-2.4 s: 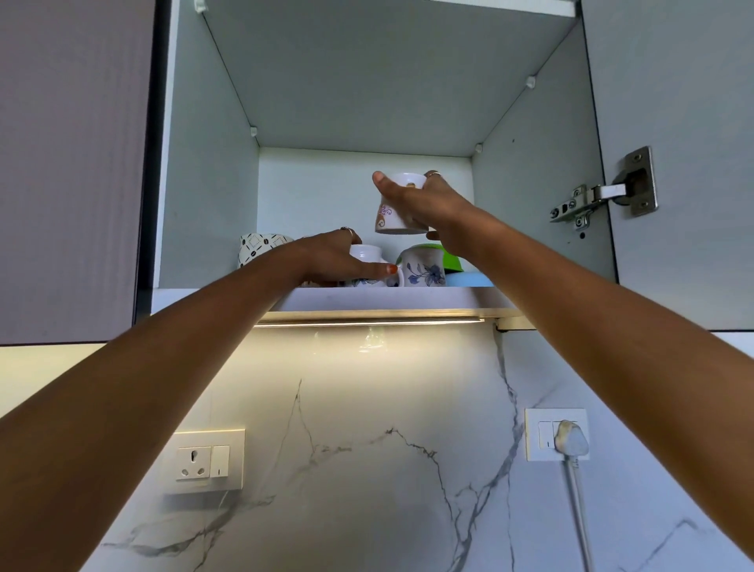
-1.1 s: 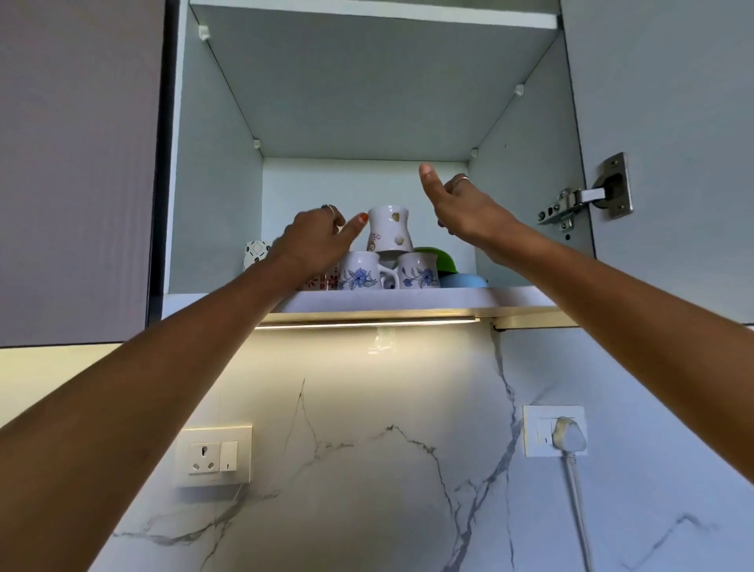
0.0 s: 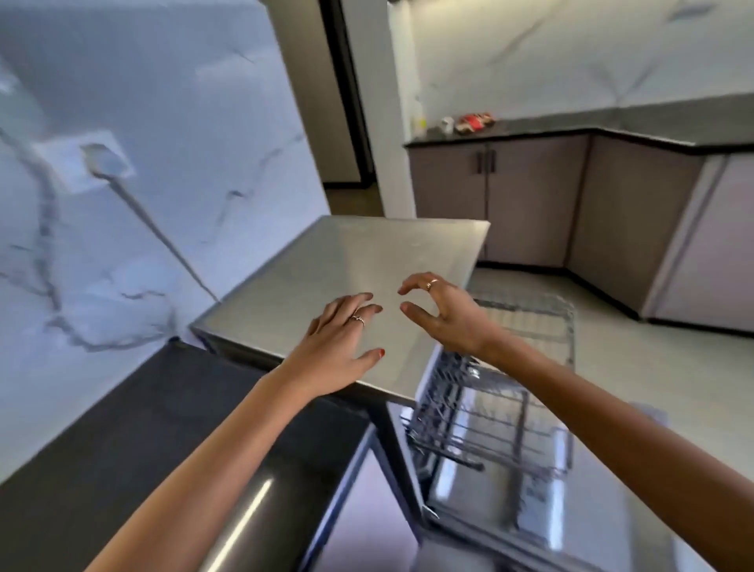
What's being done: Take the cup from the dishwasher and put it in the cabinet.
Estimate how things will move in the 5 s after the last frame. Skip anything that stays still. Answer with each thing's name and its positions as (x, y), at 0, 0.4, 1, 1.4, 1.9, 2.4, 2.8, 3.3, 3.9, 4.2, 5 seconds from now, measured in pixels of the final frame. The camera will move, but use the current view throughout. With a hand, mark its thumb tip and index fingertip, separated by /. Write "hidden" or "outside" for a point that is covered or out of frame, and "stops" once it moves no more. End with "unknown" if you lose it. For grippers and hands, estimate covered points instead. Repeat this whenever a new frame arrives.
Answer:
small green square cup: hidden hidden (418, 380) (418, 380) (409, 381) (401, 383) (403, 388) (449, 361) (458, 301) (317, 326) hidden
small white square cup: hidden hidden (420, 390) (420, 390) (432, 393) (444, 396) (451, 399) (479, 364) (514, 263) (404, 267) outside
left hand: (384, 346)/(381, 300) (506, 410)/(502, 381) (451, 393)/(443, 385) (420, 396)/(408, 384) (402, 382)/(390, 383) (409, 391)/(388, 391) (415, 392)/(385, 400) (457, 366)/(438, 361) (465, 326)/(420, 288) (341, 350)/(261, 313) unknown
right hand: (402, 305)/(399, 293) (523, 356)/(516, 357) (476, 413)/(464, 404) (418, 426)/(395, 410) (411, 428)/(390, 417) (448, 427)/(416, 407) (451, 426)/(422, 402) (473, 397)/(457, 361) (510, 311)/(469, 268) (412, 317)/(344, 261) unknown

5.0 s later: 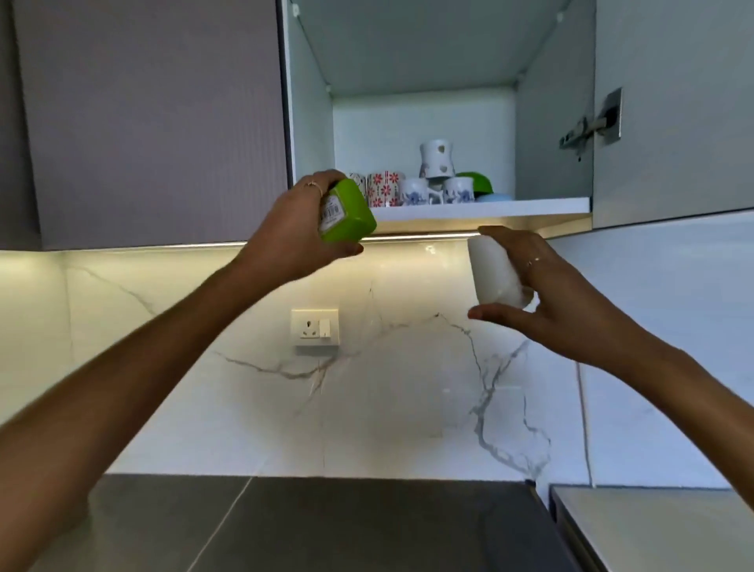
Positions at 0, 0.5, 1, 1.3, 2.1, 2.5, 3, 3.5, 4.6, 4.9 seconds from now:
small green square cup: (346, 212) (370, 172) (366, 202) (361, 204) (346, 206) (345, 206) (342, 206) (340, 205) stops
small white square cup: (497, 274) (433, 156) (399, 188) (395, 192) (372, 201) (370, 203) (366, 204) (367, 204) (377, 202) (377, 202)
left hand: (365, 251)/(346, 175) (375, 194)/(368, 152) (365, 210)/(376, 210) (359, 212)/(376, 213) (331, 212)/(356, 209) (329, 210)/(357, 207) (331, 206)/(356, 207) (330, 207)/(352, 205) (353, 166)/(372, 150) (409, 169)/(425, 142)
right hand: (471, 315)/(475, 226) (411, 174)/(427, 132) (382, 196)/(387, 174) (375, 200)/(379, 190) (367, 191)/(378, 205) (363, 194)/(373, 207) (365, 199)/(366, 199) (373, 202)/(376, 196) (481, 209)/(444, 206) (520, 234)/(491, 230)

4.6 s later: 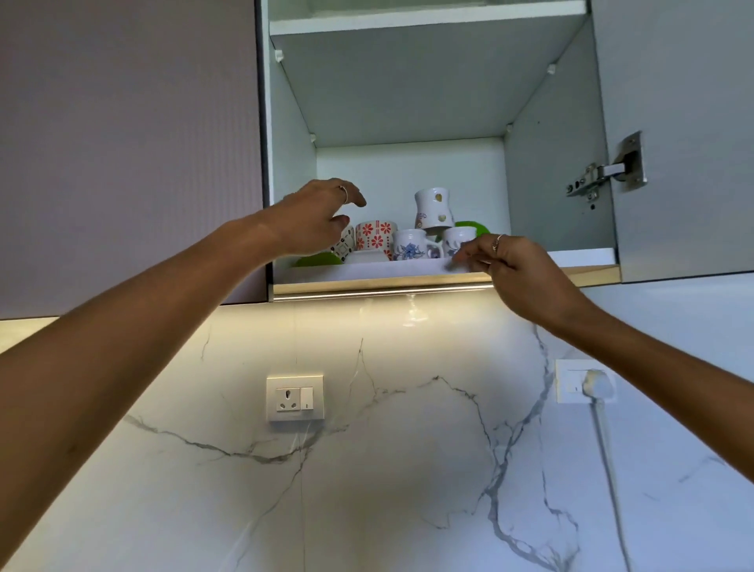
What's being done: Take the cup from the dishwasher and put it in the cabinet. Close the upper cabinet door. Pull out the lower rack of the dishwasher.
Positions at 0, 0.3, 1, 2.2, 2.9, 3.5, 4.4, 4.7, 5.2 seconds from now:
grey cabinet door with paper drawing: (683, 136) (683, 136) outside hidden outside (457, 133) (448, 178) (448, 178) hidden
left hand: (343, 215)/(364, 198) (412, 218)/(430, 188) unknown
right hand: (497, 263)/(453, 259) (557, 294)/(519, 290) outside unknown

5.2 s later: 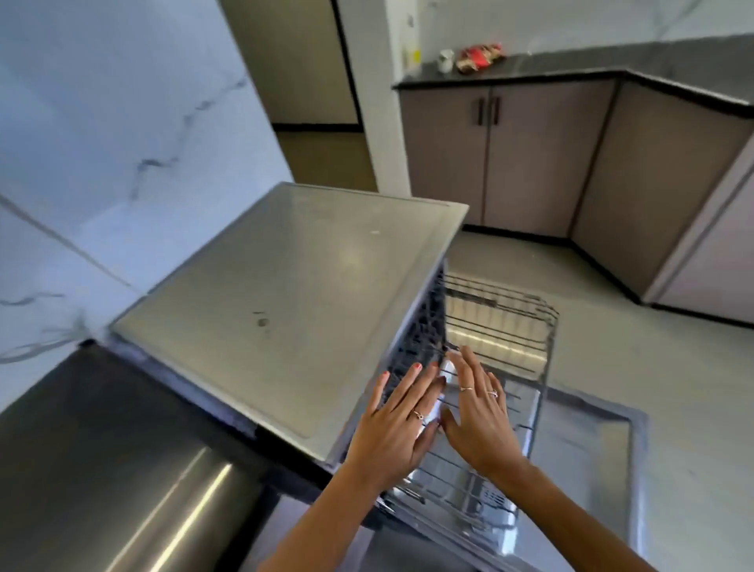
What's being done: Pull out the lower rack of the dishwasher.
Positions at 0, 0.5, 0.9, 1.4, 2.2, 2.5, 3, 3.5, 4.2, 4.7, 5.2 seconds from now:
shallow wire dishwasher rack: (477, 389) (464, 379) (453, 374) (409, 359) (399, 366) (386, 357) (363, 373) stops
wire dishwasher rack with cutlery basket: hidden hidden hidden hidden hidden (422, 369) (422, 369) (395, 388) (430, 399) (459, 412) (463, 418)
left hand: (436, 418)/(435, 380) (553, 500)/(540, 450) (502, 493)/(512, 464) (396, 442)/(407, 405) (392, 458)/(404, 399) (368, 446)/(379, 405) (420, 431)/(425, 403) (408, 432)/(389, 419) (475, 473)/(464, 466) (522, 497)/(502, 484) (531, 502)/(512, 483)
right hand: (442, 406)/(451, 349) (538, 441)/(552, 420) (507, 429)/(507, 420) (414, 388)/(416, 380) (404, 387)/(417, 368) (382, 381)/(398, 358) (431, 417)/(424, 395) (415, 404)/(399, 385) (472, 434)/(469, 424) (517, 456)/(512, 444) (527, 461)/(525, 451)

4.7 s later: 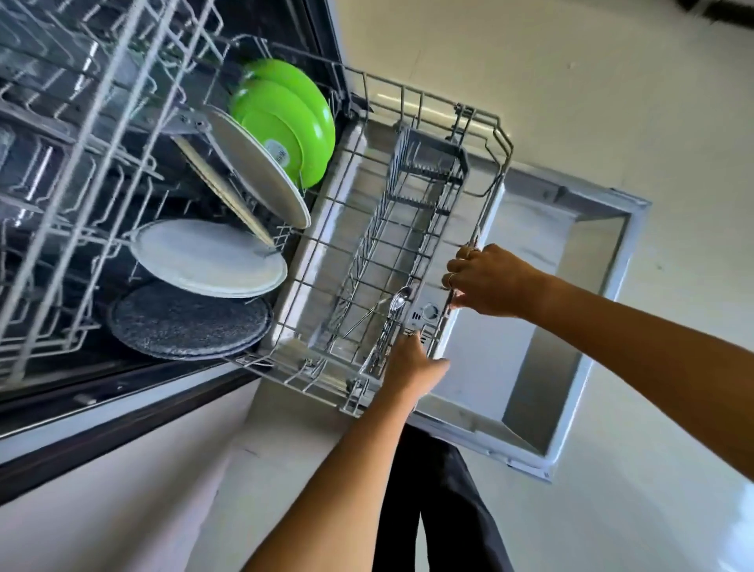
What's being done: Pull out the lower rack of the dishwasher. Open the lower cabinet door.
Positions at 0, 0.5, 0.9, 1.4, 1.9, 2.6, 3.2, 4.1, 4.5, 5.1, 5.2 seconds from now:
wire dishwasher rack with cutlery basket: (348, 230) (359, 236) (359, 241) (358, 245) (385, 250) (401, 240) (409, 230) stops
mauve cabinet door with black handle: (130, 495) (130, 495) (130, 495) (130, 495) (130, 495) (130, 495) (130, 495) outside outside outside (128, 491)
left hand: (444, 359)/(417, 333) (457, 368)/(432, 331) (472, 388)/(447, 345) (432, 401)/(411, 365) (485, 424)/(463, 380) (382, 479)/(360, 436) outside unknown
right hand: (444, 302)/(439, 277) (461, 305)/(460, 286) (475, 304)/(467, 287) (467, 316)/(467, 306) (508, 336)/(507, 319) (445, 360)/(440, 339) outside outside outside unknown

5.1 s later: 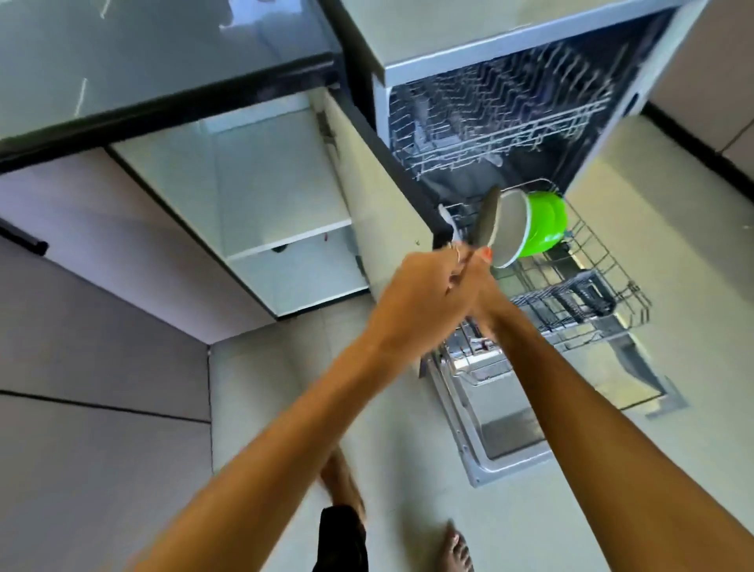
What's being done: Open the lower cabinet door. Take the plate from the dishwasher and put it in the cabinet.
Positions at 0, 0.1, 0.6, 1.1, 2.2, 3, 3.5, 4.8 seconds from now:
mauve cabinet door with black handle: (383, 218) (387, 220) (382, 228) (379, 221) (376, 198) stops
dark speckled plate: hidden hidden hidden hidden (427, 248) (416, 256) (422, 261) (519, 302)
white plate: (450, 224) (450, 224) (450, 224) (450, 224) (463, 226) (456, 231) (461, 224) (541, 250)
left hand: (489, 249)/(472, 282) (491, 194)/(490, 203) (493, 156)/(476, 153) (478, 190)/(460, 193) (452, 232)/(437, 237) (433, 239)/(419, 239) (436, 237)/(431, 238) (541, 230)/(548, 238)
right hand: (449, 242)/(428, 263) (451, 237)/(434, 262) (452, 240)/(430, 266) (449, 239)/(444, 265) (474, 251)/(476, 252) (452, 239)/(460, 240) (464, 232)/(467, 241) (555, 246)/(556, 240)

